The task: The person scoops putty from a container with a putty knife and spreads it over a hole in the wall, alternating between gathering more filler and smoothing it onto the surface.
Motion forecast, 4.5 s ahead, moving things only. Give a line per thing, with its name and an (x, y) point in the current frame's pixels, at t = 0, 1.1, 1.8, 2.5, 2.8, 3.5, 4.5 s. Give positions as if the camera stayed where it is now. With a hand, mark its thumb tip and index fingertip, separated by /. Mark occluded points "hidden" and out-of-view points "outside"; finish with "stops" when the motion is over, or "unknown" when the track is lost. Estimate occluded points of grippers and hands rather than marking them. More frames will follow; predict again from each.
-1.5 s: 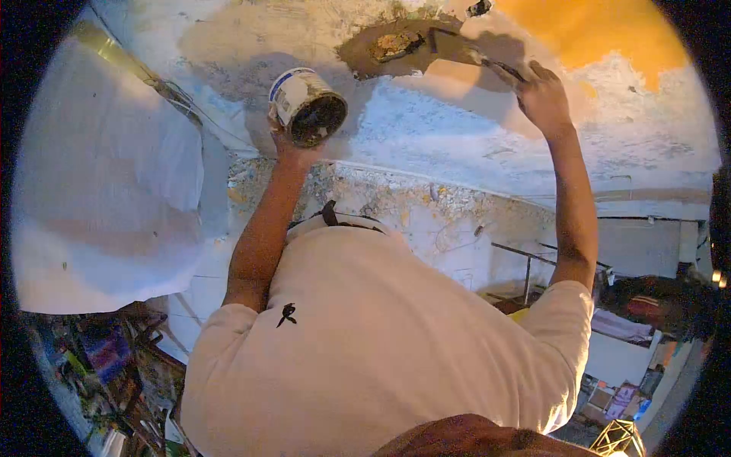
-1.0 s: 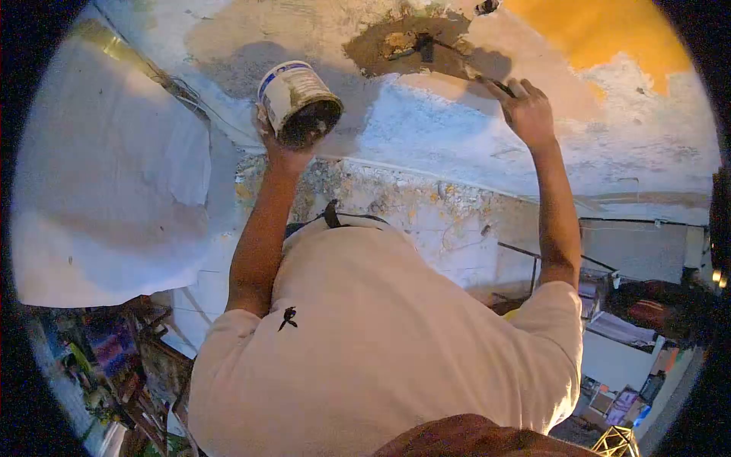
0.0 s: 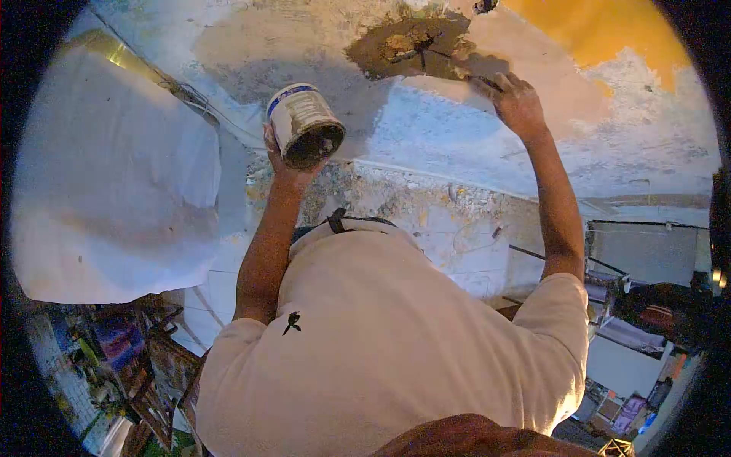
white putty container: (305, 126) (313, 124) (315, 126) (315, 130) (347, 111) (267, 167) (284, 173)
putty knife with black handle: (459, 66) (482, 35) (489, 33) (450, 176) (440, 178) (381, 210) (332, 237)
left hand: (261, 128)/(301, 108) (270, 128)/(312, 110) (274, 130)/(317, 111) (279, 130)/(310, 113) (303, 103)/(342, 90) (236, 157)/(275, 154) (259, 156)/(291, 158)
right hand: (499, 95)/(479, 79) (541, 50)/(512, 32) (550, 46)/(525, 35) (461, 200)/(455, 190) (459, 207)/(452, 198) (386, 242)/(380, 237) (352, 265)/(356, 247)

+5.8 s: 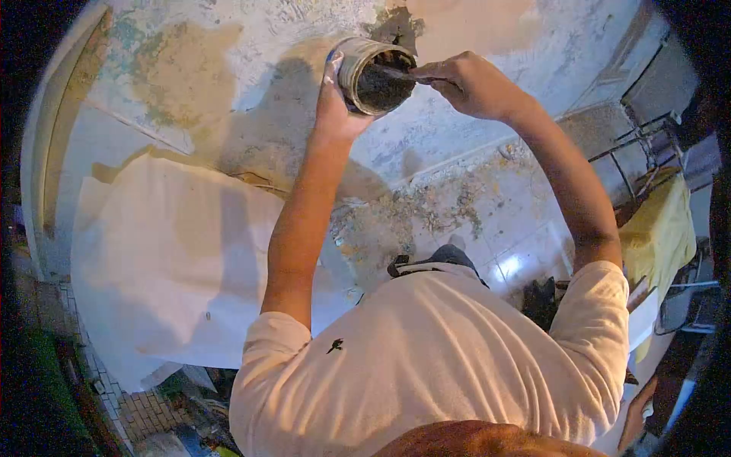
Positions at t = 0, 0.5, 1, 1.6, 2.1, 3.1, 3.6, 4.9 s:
white putty container: (375, 77) (353, 81) (339, 110) (332, 203) (326, 214) (359, 212) stops
putty knife with black handle: (405, 75) (387, 99) (368, 123) (429, 142) (434, 105) (407, 23) (405, 11) (387, 8)
left hand: (336, 51)/(375, 45) (309, 74)/(348, 54) (307, 111)/(328, 93) (310, 201)/(326, 186) (303, 216)/(318, 199) (343, 222)/(350, 205) (342, 229)/(350, 208) (340, 227)/(353, 202)
right hand: (436, 81)/(415, 74) (410, 112)/(391, 96) (394, 145)/(385, 132) (441, 168)/(439, 153) (457, 131)/(460, 128) (420, 5)/(423, 5) outside outside

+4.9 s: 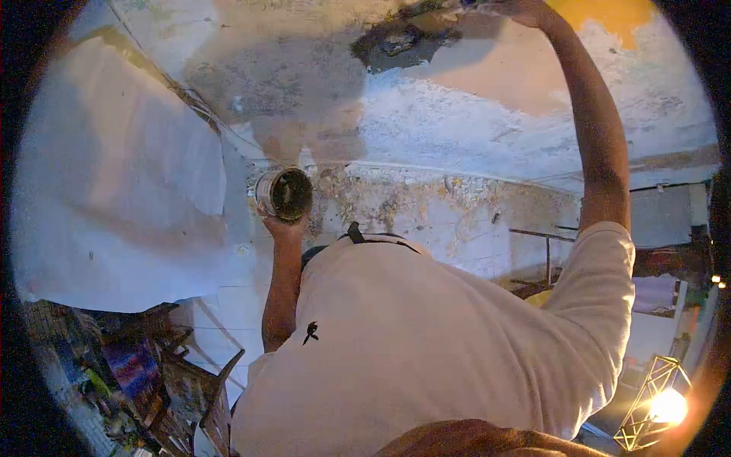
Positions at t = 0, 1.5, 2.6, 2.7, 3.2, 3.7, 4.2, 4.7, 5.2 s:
white putty container: (283, 194) (283, 196) (387, 85) (404, 81) (423, 75) (456, 63) (462, 59) (401, 55) (346, 97)
putty knife with black handle: (448, 7) (436, 7) (481, 142) (478, 142) (486, 122) (507, 106) (504, 101) (481, 95) (474, 77)
left hand: (255, 201)/(280, 179) (255, 202)/(277, 180) (340, 76)/(388, 60) (364, 70)/(399, 60) (386, 65)/(422, 51) (427, 47)/(455, 38) (436, 51)/(458, 28) (374, 53)/(400, 32) (314, 108)/(334, 75)
right hand: (481, 8)/outside outside (512, 178)/(511, 162) (506, 177)/(508, 159) (493, 147)/(495, 127) (512, 128)/(513, 114) (512, 125)/(511, 112) (514, 130)/(496, 120) (514, 116)/(496, 111)

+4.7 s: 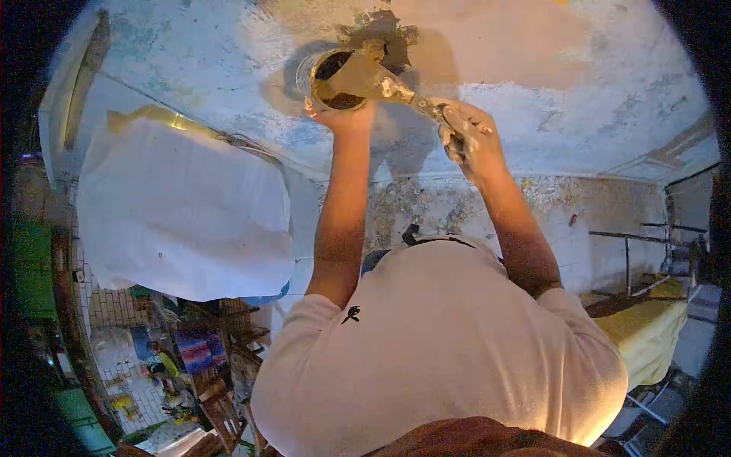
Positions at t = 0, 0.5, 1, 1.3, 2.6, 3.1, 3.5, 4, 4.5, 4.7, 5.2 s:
white putty container: (331, 79) (319, 125) (329, 186) (325, 206) (313, 208) (305, 206) (297, 205) (287, 194) (279, 182) (280, 175) (254, 173)
putty knife with black handle: (391, 87) (396, 70) (364, 55) (343, 39) (323, 45) (360, 52) (389, 60) (420, 177) (354, 241) (341, 243) (296, 246)
left hand: (304, 89)/(323, 60) (294, 141)/(305, 110) (309, 205)/(315, 177) (305, 219)/(311, 194) (294, 225)/(303, 200) unknown
right hand: (447, 108)/(429, 105) (454, 92)/(439, 94) (379, 28)/(381, 28) (328, 16)/(340, 19) (296, 38)/(293, 30) unknown

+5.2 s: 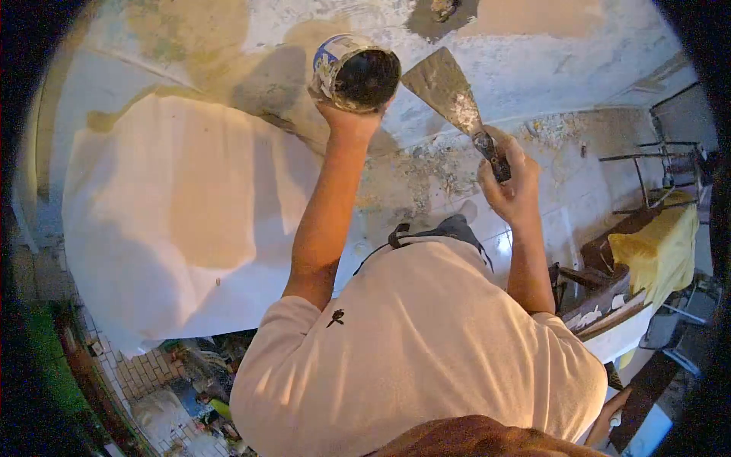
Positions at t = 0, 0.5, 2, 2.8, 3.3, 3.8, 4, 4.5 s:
white putty container: (356, 73) (365, 71) (344, 61) (343, 53) (352, 51) (342, 51) (343, 53) (342, 58)
putty knife with black handle: (463, 110) (397, 85) (383, 68) (378, 66) (390, 74) (396, 75) (395, 70) (389, 67)
left hand: (313, 78)/(348, 53) (326, 66)/(360, 49) (320, 52)/(355, 36) (327, 46)/(347, 31) (324, 44)/(336, 32) (308, 55)/(336, 36) (309, 57)/(339, 36) (327, 54)/(347, 43)
right hand: (483, 161)/(483, 130) (426, 123)/(411, 91) (409, 99)/(399, 76) (405, 100)/(397, 67) (415, 106)/(407, 79) (420, 123)/(413, 87) (417, 116)/(410, 82) (408, 103)/(398, 77)

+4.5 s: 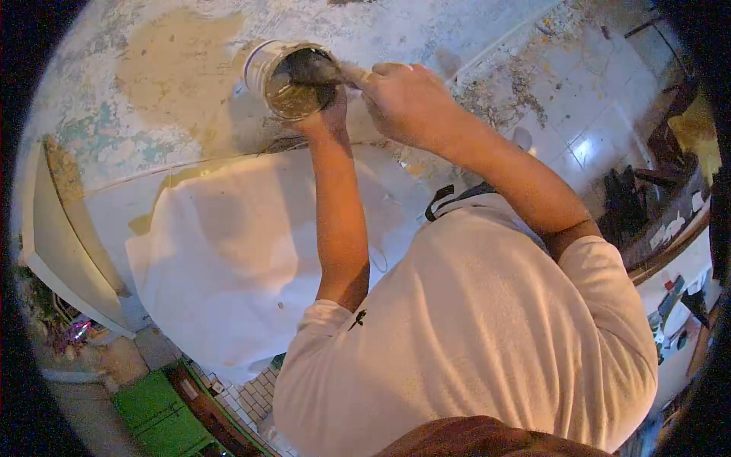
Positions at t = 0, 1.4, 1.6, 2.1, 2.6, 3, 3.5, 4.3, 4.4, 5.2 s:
white putty container: (291, 79) (285, 75) (276, 76) (271, 81) (273, 77) (280, 78) (282, 77) (271, 78) (269, 80) (287, 78)
putty knife with black handle: (331, 73) (327, 70) (329, 86) (334, 93) (332, 94) (324, 85) (320, 76) (317, 91) (326, 87) (354, 74)
left hand: (274, 87)/(287, 60) (267, 89)/(281, 60) (254, 103)/(268, 63) (254, 93)/(267, 62) (251, 98)/(270, 58) (265, 100)/(281, 67) (260, 104)/(274, 63) (246, 116)/(263, 65) (246, 108)/(260, 65) (263, 96)/(279, 64)
right hand: (379, 100)/(350, 76) (377, 107)/(346, 70) (381, 116)/(349, 81) (390, 123)/(363, 92) (385, 129)/(357, 90) (374, 127)/(345, 91) (362, 115)/(339, 80) (356, 113)/(342, 84) (361, 109)/(346, 82) (396, 103)/(384, 77)

